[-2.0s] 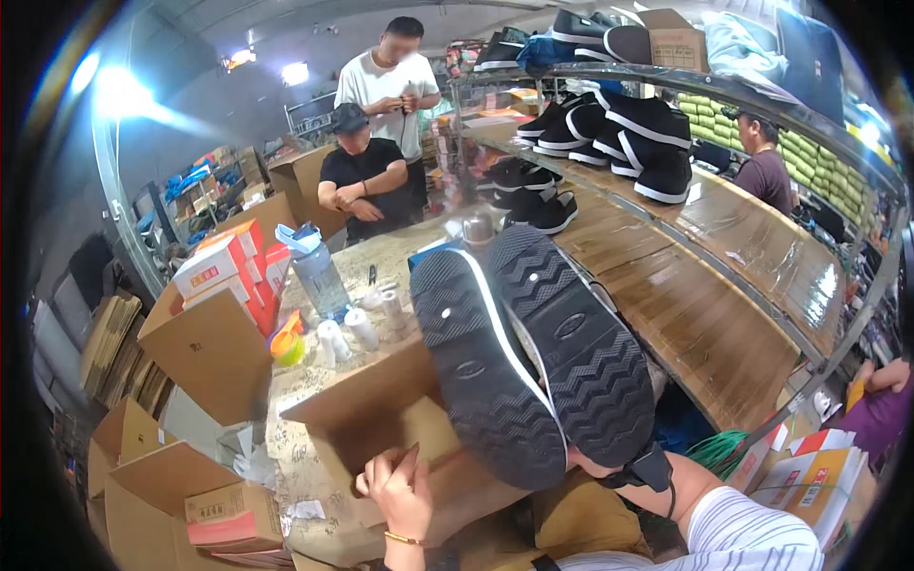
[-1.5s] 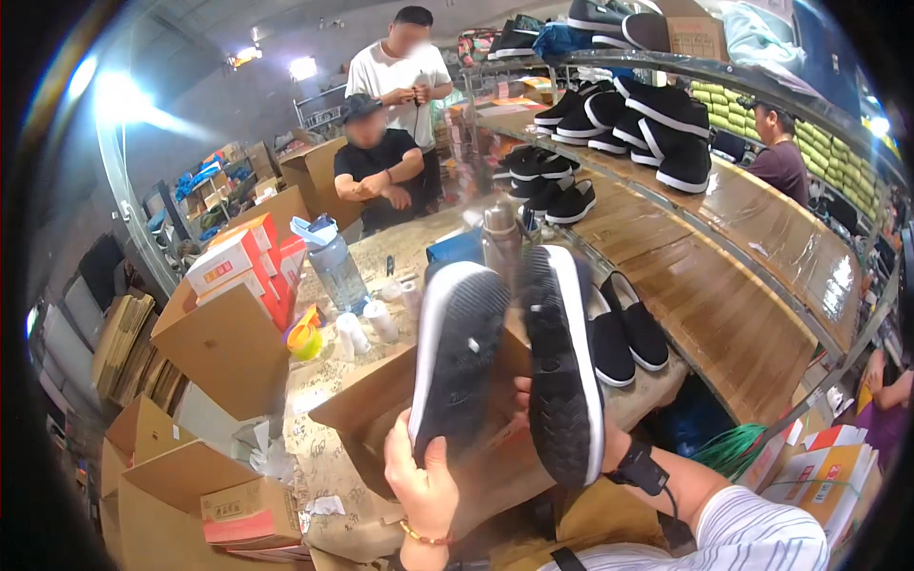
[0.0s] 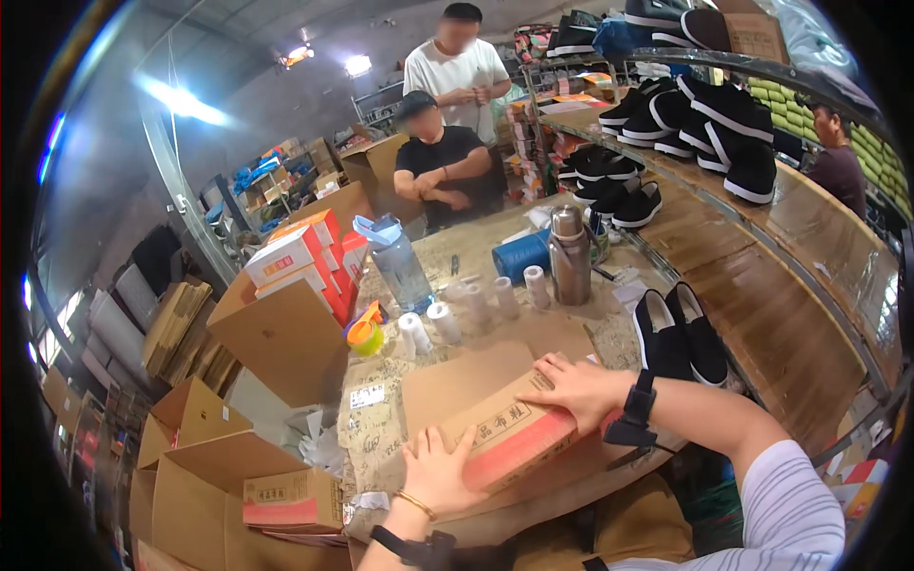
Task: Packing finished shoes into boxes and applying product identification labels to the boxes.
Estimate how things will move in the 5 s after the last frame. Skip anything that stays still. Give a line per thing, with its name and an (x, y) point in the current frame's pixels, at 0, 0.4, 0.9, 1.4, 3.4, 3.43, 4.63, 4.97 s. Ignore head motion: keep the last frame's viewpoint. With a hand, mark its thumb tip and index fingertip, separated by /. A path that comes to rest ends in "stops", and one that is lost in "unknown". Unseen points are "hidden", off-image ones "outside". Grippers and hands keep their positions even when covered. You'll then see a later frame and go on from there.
brown shoebox with red stripe: (503, 433) (523, 425) (512, 429) (537, 436) hidden hidden hidden hidden
left hand: (490, 495)/(469, 428) (496, 488)/(468, 429) (482, 485)/(463, 428) (515, 492)/(487, 441) unknown
right hand: (571, 447)/(522, 394) (561, 377)/(544, 368) (598, 338)/(592, 327) (599, 382)/(596, 338) (522, 410)/(526, 410) (524, 409)/(528, 409) (631, 522)/(632, 520) (642, 512)/(647, 488)

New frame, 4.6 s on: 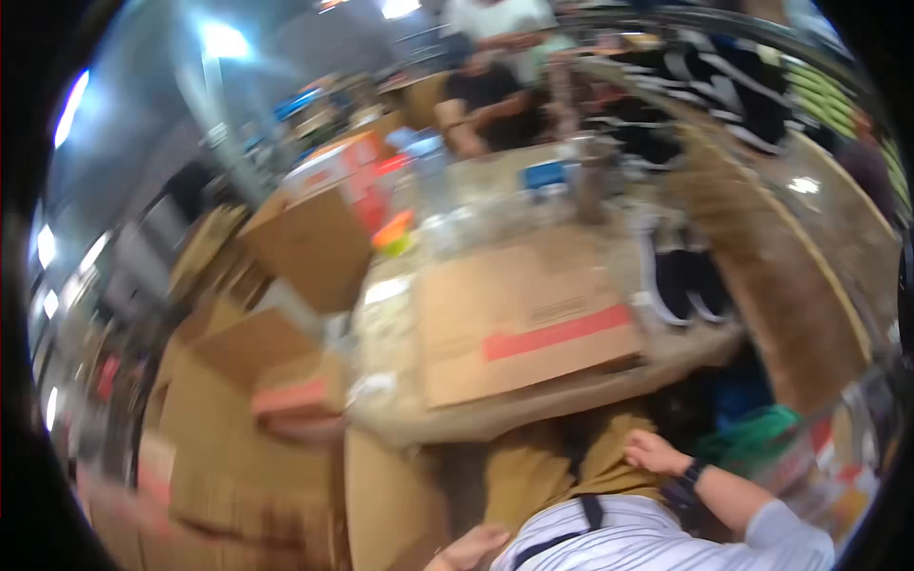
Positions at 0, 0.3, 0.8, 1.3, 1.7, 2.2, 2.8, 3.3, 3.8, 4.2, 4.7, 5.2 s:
stack of flat brown shoebox blanks: (526, 317) (526, 317) (526, 317) (526, 317) (525, 324) (521, 327) (517, 319) (500, 334) (523, 290) (496, 343) (572, 281) (572, 281)
white, orange and red shoebox: hidden hidden hidden hidden hidden hidden hidden (581, 280) (672, 121) (518, 305) (507, 317) (497, 298)
left hand: (506, 535)/(509, 540) (520, 480)/(504, 470) (516, 505)/(514, 502) (527, 458)/(524, 445) (435, 384)/(416, 368) (414, 367)/(418, 369) (402, 398)/(398, 393) (395, 460)/(388, 448) (411, 367)/(414, 361) (379, 367)/(403, 351) (430, 380)/(408, 364) (410, 312)/(393, 291)
right hand: (622, 447)/(624, 446) (634, 442)/(643, 418) (624, 461)/(631, 461) (626, 457)/(631, 453) (611, 351)/(634, 316) (608, 321)/(610, 322) (611, 309)/(592, 320) (564, 343)/(554, 343) (751, 242)/(751, 223) (630, 286)/(624, 282) (595, 348)/(612, 310) (618, 308)/(612, 288)

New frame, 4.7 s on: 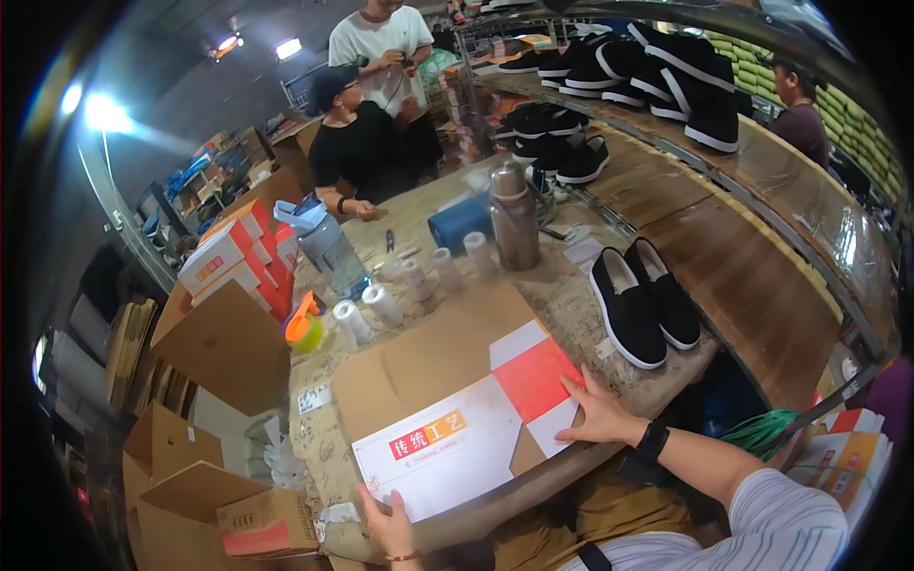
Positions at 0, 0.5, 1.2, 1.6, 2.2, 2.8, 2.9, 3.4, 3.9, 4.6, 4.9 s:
black slip-on shoe with white-rimmed sole: (626, 308) (626, 308) (626, 308) (626, 308) (626, 308) (626, 305) (633, 295) (604, 331) (508, 339) (451, 377) (451, 377)
black slip-on shoe with white-rimmed sole: (663, 294) (663, 294) (663, 294) (663, 294) (663, 294) (666, 288) (658, 278) (681, 312) (609, 352) (483, 408) (483, 408)
white, orange and red shoebox: (454, 407) (442, 407) (436, 391) (460, 376) (460, 395) (483, 385) (485, 389) (465, 370) (447, 405) (447, 405) (448, 387)
left hand: (393, 497)/(362, 484) (345, 447)/(317, 421) (353, 411)/(327, 384) (415, 413)/(352, 373) (410, 415)/(373, 383) (444, 416)/(413, 385) (445, 416)/(414, 386) (447, 440)/(442, 423) (476, 412)/(456, 385) (394, 433)/(371, 412) (421, 421)/(367, 398)
right hand: (565, 420)/(572, 371) (596, 397)/(576, 362) (466, 349)/(502, 330) (530, 276)/(539, 267) (510, 341)/(519, 290) (640, 304)/(651, 305) (650, 293)/(659, 299) (633, 346)/(604, 343) (608, 362)/(572, 359) (541, 314)/(533, 311) (530, 326)/(526, 302)

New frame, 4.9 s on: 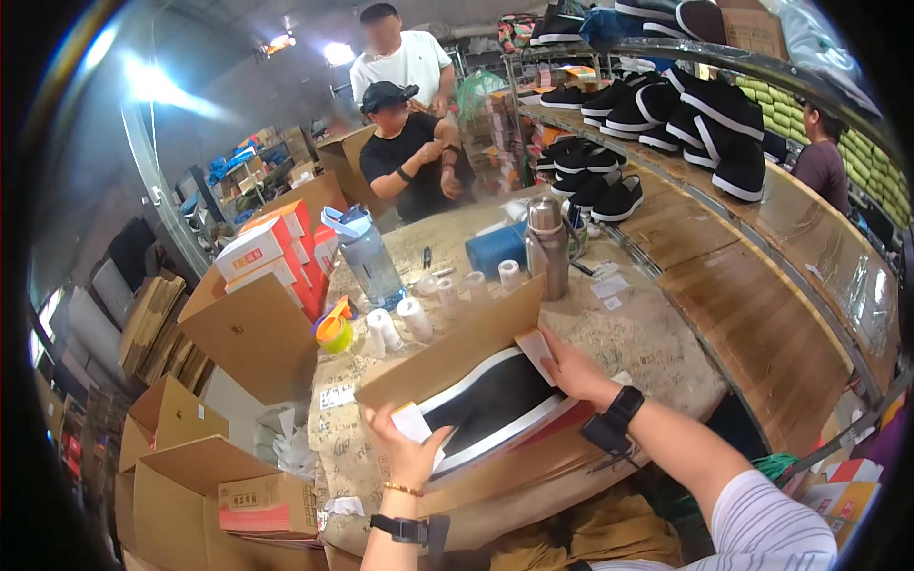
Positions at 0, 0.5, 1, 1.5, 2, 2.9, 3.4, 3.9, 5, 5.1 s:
white, orange and red shoebox: (471, 400) (481, 408) (494, 408) (492, 412) (505, 442) (145, 521) (207, 532) hidden hidden hidden
left hand: (438, 431)/(391, 403) (463, 468)/(448, 402) (487, 473)/(458, 409) (484, 472)/(457, 415) (470, 491)/(429, 459) unknown
right hand: (552, 355)/(550, 332) (560, 412)/(505, 364) (539, 413)/(514, 371) (488, 437)/(471, 379) (595, 368)/(592, 337) (459, 440)/(449, 431) (455, 467)/(446, 446) (439, 486)/(429, 458) (437, 456)/(428, 438) (440, 453)/(432, 436)

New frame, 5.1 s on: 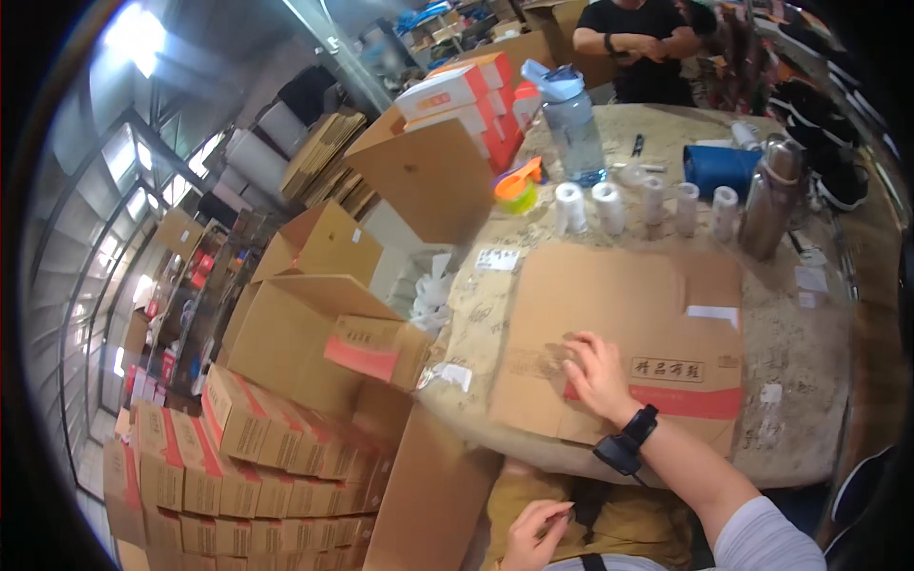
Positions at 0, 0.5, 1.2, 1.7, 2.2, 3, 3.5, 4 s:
white roll of labels: (608, 207) (608, 207) (413, 437) (378, 538) (378, 515) (389, 507) (381, 519) (371, 529)
small white label: hidden hidden hidden hidden (355, 508) (404, 366) (372, 393) (372, 393)
left hand: (566, 519)/(569, 506) (536, 533)/(539, 521) (419, 503)/(383, 458) (387, 544)/(374, 523) (387, 520)/(380, 511) (384, 514)/(376, 507) (401, 526)/(388, 511) (376, 540)/(351, 521)
right hand: (567, 367)/(569, 345) (590, 243)/(594, 217) (438, 429)/(440, 424) (393, 533)/(395, 526) (390, 500)/(388, 496) (421, 367)/(423, 362) (391, 521)/(390, 520) (376, 514)/(368, 482)

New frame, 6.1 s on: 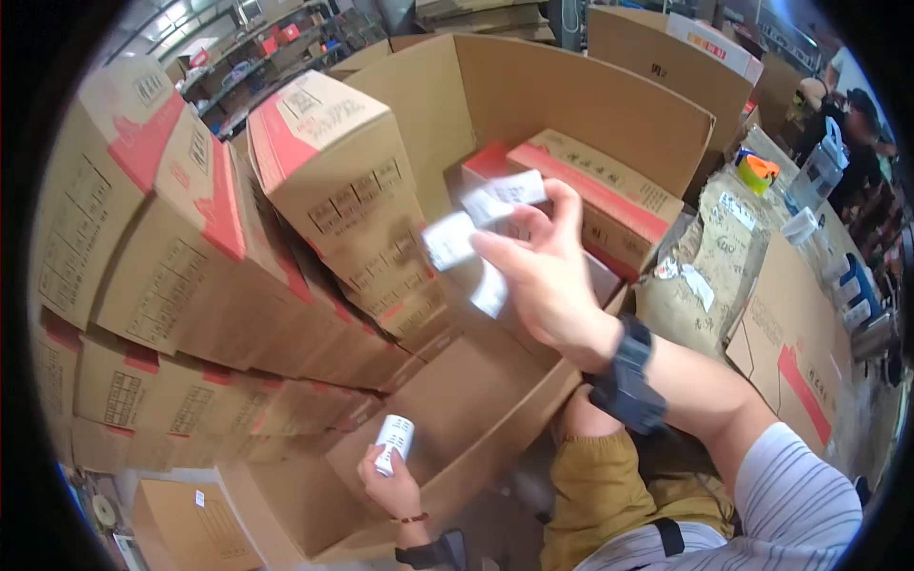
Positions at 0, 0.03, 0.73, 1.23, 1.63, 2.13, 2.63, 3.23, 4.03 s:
white roll of labels: (393, 444) (393, 443) (401, 444) (404, 446) (403, 440) (405, 445) (410, 443) (406, 441) (691, 404)
small white label: (450, 240) (428, 221) (374, 185) (374, 185) (374, 185) (374, 185) (374, 185) (374, 185) hidden
small white label: (488, 204) (471, 191) (385, 246) (385, 246) (385, 246) (385, 246) (385, 246) (385, 246) hidden
small white label: (521, 188) (504, 176) (404, 295) (392, 281) (392, 281) (392, 281) (392, 281) (392, 281) hidden
small white label: (488, 290) (465, 270) (417, 329) (422, 303) (423, 300) (424, 297) (424, 297) (424, 297) hidden
small white label: hidden hidden hidden hidden hidden (422, 439) (429, 372) hidden hidden
left hand: (393, 456)/(380, 450) (395, 455)/(383, 448) (408, 453)/(397, 445) (409, 455)/(396, 445) (410, 454)/(378, 437) (415, 455)/(395, 441) (390, 449)/(393, 446) (406, 441)/(395, 434) (640, 461)/(633, 434)
right hand: (492, 271)/(532, 212) (464, 236)/(514, 189) (414, 291)/(421, 286) (428, 309)/(445, 293) (433, 327)/(426, 314) (429, 437)/(410, 422) (445, 370)/(436, 365) (432, 348)/(428, 321) (718, 483)/(721, 427)

